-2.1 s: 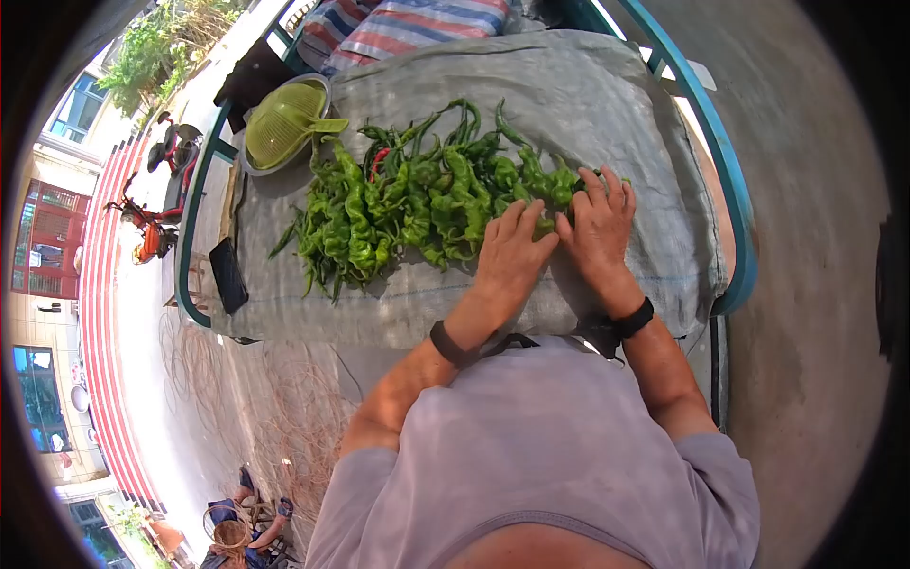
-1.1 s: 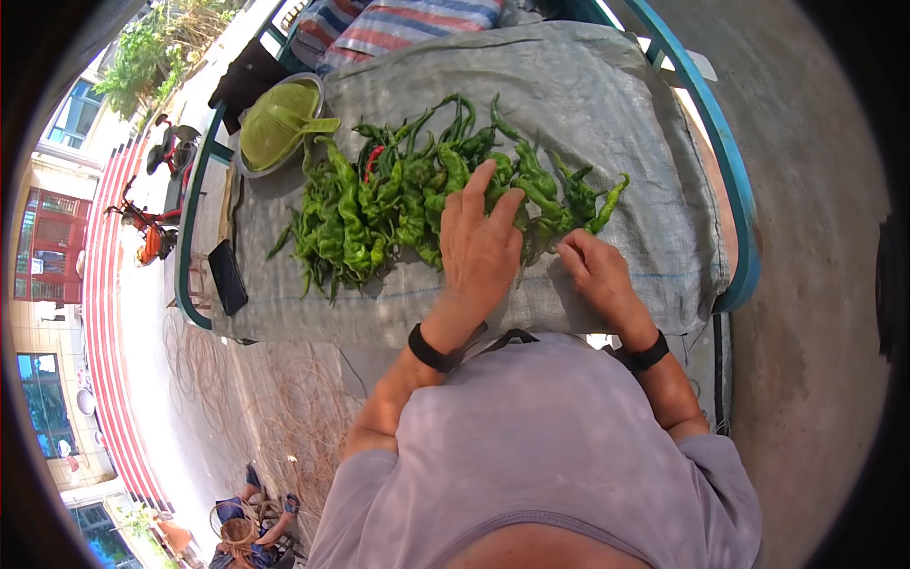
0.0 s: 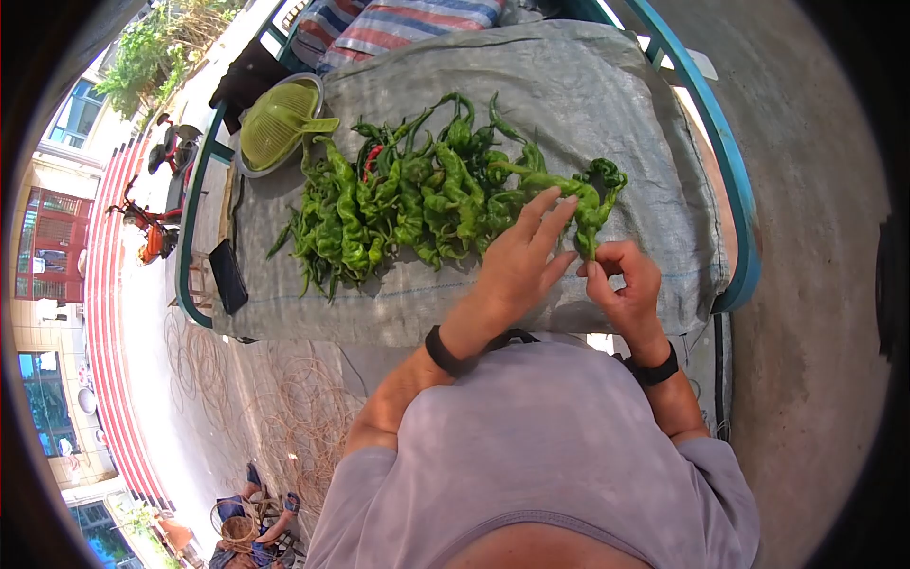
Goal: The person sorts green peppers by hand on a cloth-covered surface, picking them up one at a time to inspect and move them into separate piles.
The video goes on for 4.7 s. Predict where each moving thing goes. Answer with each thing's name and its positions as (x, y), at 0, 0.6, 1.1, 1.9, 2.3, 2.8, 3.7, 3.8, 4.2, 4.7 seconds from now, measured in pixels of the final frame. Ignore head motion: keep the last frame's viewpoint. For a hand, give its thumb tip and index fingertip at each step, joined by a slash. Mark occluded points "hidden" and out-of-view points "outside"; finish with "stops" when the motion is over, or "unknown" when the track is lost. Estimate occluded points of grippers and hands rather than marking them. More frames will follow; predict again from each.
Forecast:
broad green pepper: (532, 159) (532, 159) (532, 159) (532, 151) (607, 133) (579, 175) (512, 189) (516, 192) (486, 140) (505, 134)
slender pointed light-green pepper: (455, 171) (478, 180) (519, 176) (515, 184) (533, 183) stops
left hand: (561, 252)/(568, 200) (529, 242)/(549, 217) (541, 233)/(556, 215) (533, 245)/(555, 214) (543, 237)/(562, 208) (526, 213)/(519, 210) (524, 210)/(521, 192) (526, 207)/(519, 195) (503, 151)/(464, 123) (524, 156)/(520, 139)
right hand: (587, 266)/(595, 259) (571, 267)/(577, 264) (553, 167)/(563, 155) (530, 165)/(542, 143) (612, 136)/(621, 129) (603, 179)/(591, 167) (525, 248)/(533, 267) (531, 246)/(544, 261) (618, 183)/(624, 158) (609, 185)/(605, 158)

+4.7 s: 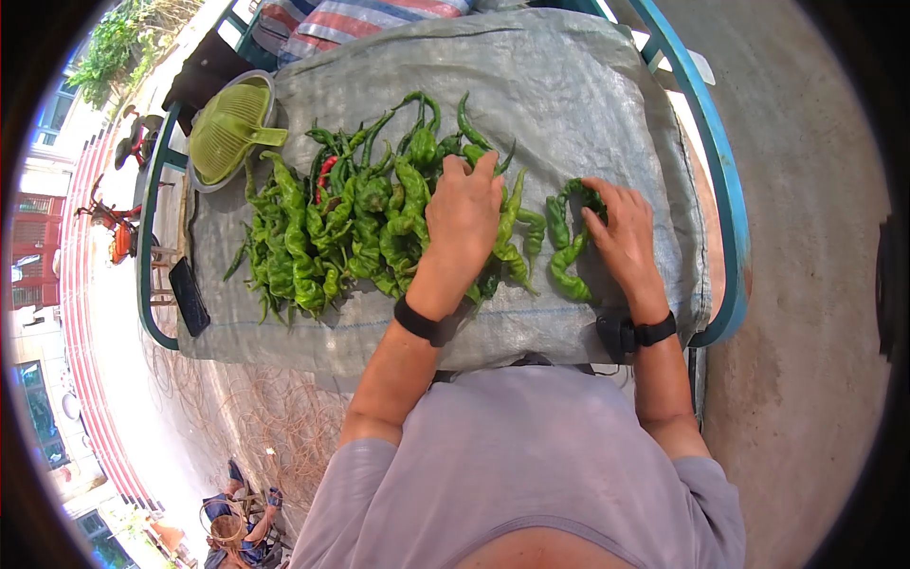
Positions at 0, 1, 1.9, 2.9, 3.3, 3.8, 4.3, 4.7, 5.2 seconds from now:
long bent light-green pepper: (564, 260) (564, 260) (528, 231) (573, 240) (571, 234) (615, 214) (514, 283) (509, 281) (454, 257)
left hand: (495, 182)/(491, 160) (492, 198)/(472, 168) (515, 270)/(513, 222) (448, 287)/(449, 261) (471, 317)/(474, 292) (500, 319)/(501, 293) (534, 304)/(526, 268) (515, 307)/(522, 274) (459, 289)/(467, 252)
right hand: (591, 215)/(589, 184) (593, 266)/(597, 245) (528, 311)/(527, 281) (549, 269)/(543, 292) (549, 287)/(549, 273) (663, 259)/(642, 250) (585, 297)/(569, 299) (560, 250)/(569, 229) (509, 255)/(516, 224)

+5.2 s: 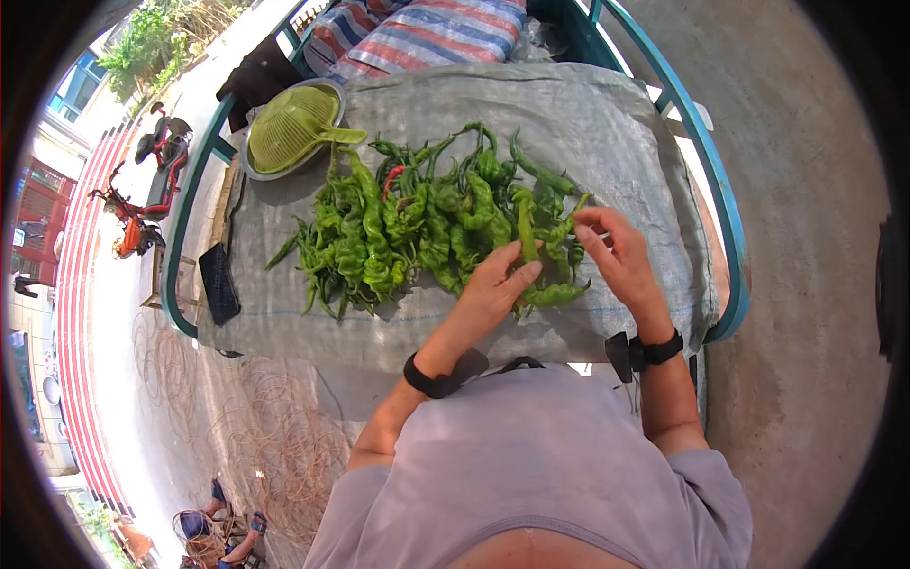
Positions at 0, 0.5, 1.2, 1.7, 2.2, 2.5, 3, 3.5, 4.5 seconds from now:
small twisted green pepper: hidden (627, 241) (609, 213) (614, 205) (614, 205) (614, 205) (614, 205) (614, 205) hidden
thin smooth green pepper: hidden hidden hidden (581, 222) (604, 229) (574, 227) (592, 236) (581, 229) hidden
left hand: (538, 265)/(538, 242) (540, 272)/(545, 253) (531, 279)/(536, 263) (527, 278)/(532, 263) (529, 281)/(534, 264) (529, 284)/(533, 266) (516, 282)/(521, 264) (507, 290)/(513, 271) (492, 297)/(499, 281)
right hand: (577, 240)/(580, 219) (609, 270)/(620, 255) (593, 243)/(604, 230) (575, 253)/(593, 225) (617, 252)/(630, 229) (580, 238)/(584, 217) (592, 246)/(602, 236) (579, 245)/(579, 230) (587, 207)/(584, 211)

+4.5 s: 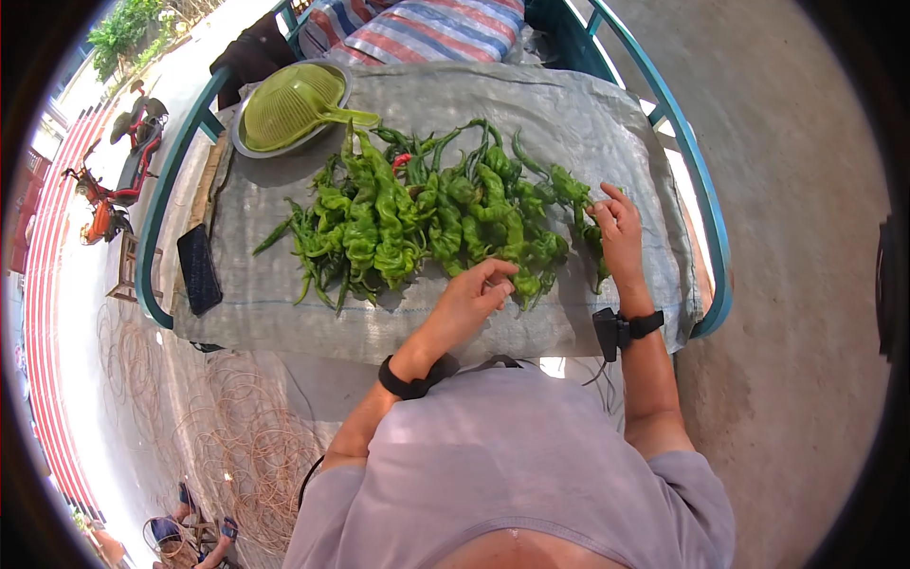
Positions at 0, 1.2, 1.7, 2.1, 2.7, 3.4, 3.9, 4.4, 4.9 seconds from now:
stubby green pepper: (530, 199) (530, 199) (530, 199) (530, 199) (534, 197) (553, 201) (569, 184) (569, 160) (569, 160)
left hand: (510, 288)/(513, 272) (498, 286)/(505, 270) (492, 285)/(499, 271) (513, 285)/(516, 270) (504, 292)/(504, 275) (578, 225)/(560, 210) (561, 198)/(539, 171) (552, 254)/(553, 235) (564, 295)/(574, 267)
right hand: (596, 207)/(591, 211) (553, 205)/(551, 194) (609, 200)/(613, 202) (593, 228)/(597, 222) (553, 203)/(551, 196) (591, 267)/(582, 265) (561, 299)/(552, 285) (561, 294)/(558, 288) (591, 285)/(594, 277)

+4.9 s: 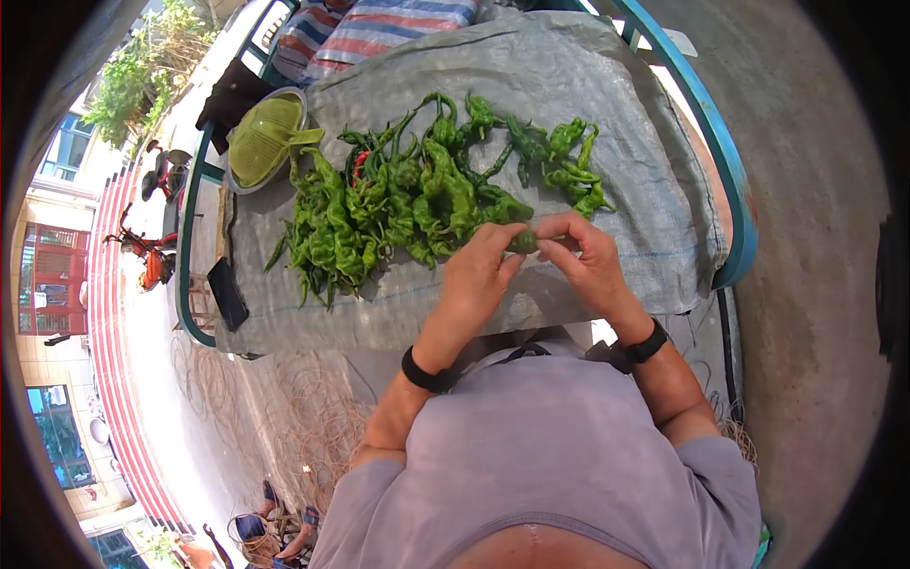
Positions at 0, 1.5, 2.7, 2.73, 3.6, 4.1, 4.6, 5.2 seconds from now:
short dark-green pepper: (522, 242) (504, 156) (471, 173) (471, 173) hidden hidden hidden hidden
long wrinkled green pepper: (452, 188) (452, 188) (434, 179) (432, 178) (477, 159) (477, 159) (477, 159) hidden
plump wrinkled green pepper: hidden hidden (474, 212) (474, 212) (478, 199) (489, 209) (541, 200) (497, 178)
left hand: (516, 260)/(521, 227) (436, 242)/(437, 222) (437, 214)/(447, 208) (439, 215)/(449, 208) (477, 213)/(464, 186) (478, 233)/(480, 207) (440, 224)/(440, 205) (454, 235)/(459, 223)
right hand: (541, 244)/(543, 235) (517, 174)/(531, 182) (474, 250)/(472, 261) (477, 250)/(476, 260) (531, 238)/(531, 239) (490, 247)/(494, 258) (576, 210)/(584, 222) (505, 244)/(495, 234)

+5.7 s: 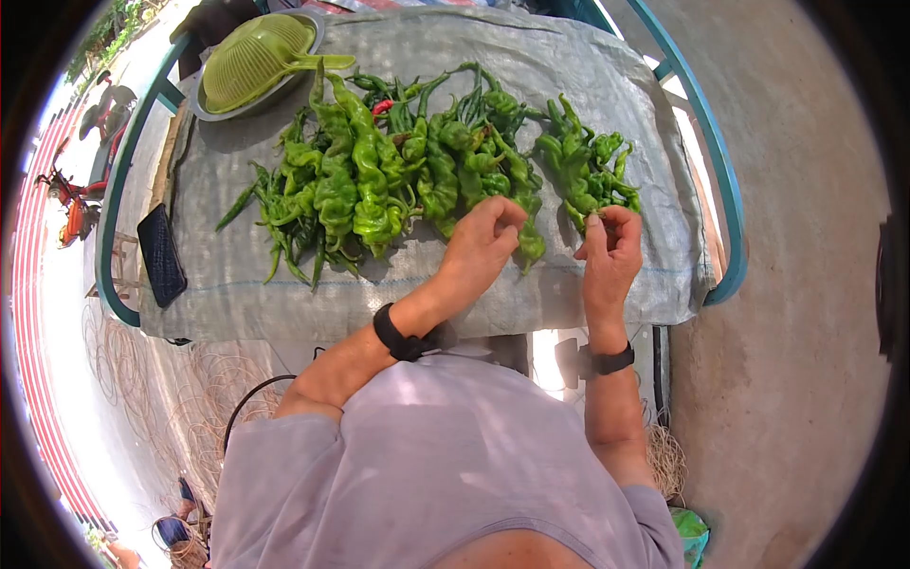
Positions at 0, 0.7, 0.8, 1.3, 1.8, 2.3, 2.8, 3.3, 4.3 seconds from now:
slim green pepper with brown patch: hidden hidden hidden (548, 177) (518, 180) (567, 207) (572, 207) (570, 204) hidden
crinkled light-green pepper: (529, 239) (529, 239) (529, 239) (529, 239) (529, 239) (535, 239) (533, 226) (544, 209) hidden
left hand: (511, 228)/(518, 217) (513, 223)/(519, 217) (509, 218)/(515, 214) (505, 212)/(501, 194) (522, 200)/(507, 184) (531, 234)/(535, 204) (540, 264)/(539, 223) (552, 227)/(544, 190) (497, 208)/(490, 175)
right hand: (591, 218)/(598, 213) (557, 209)/(570, 186) (535, 203)/(551, 180) (557, 186)/(552, 173) (537, 249)/(534, 238) (599, 242)/(595, 241) (592, 250)/(596, 241) (555, 250)/(545, 258) (513, 168)/(530, 158)

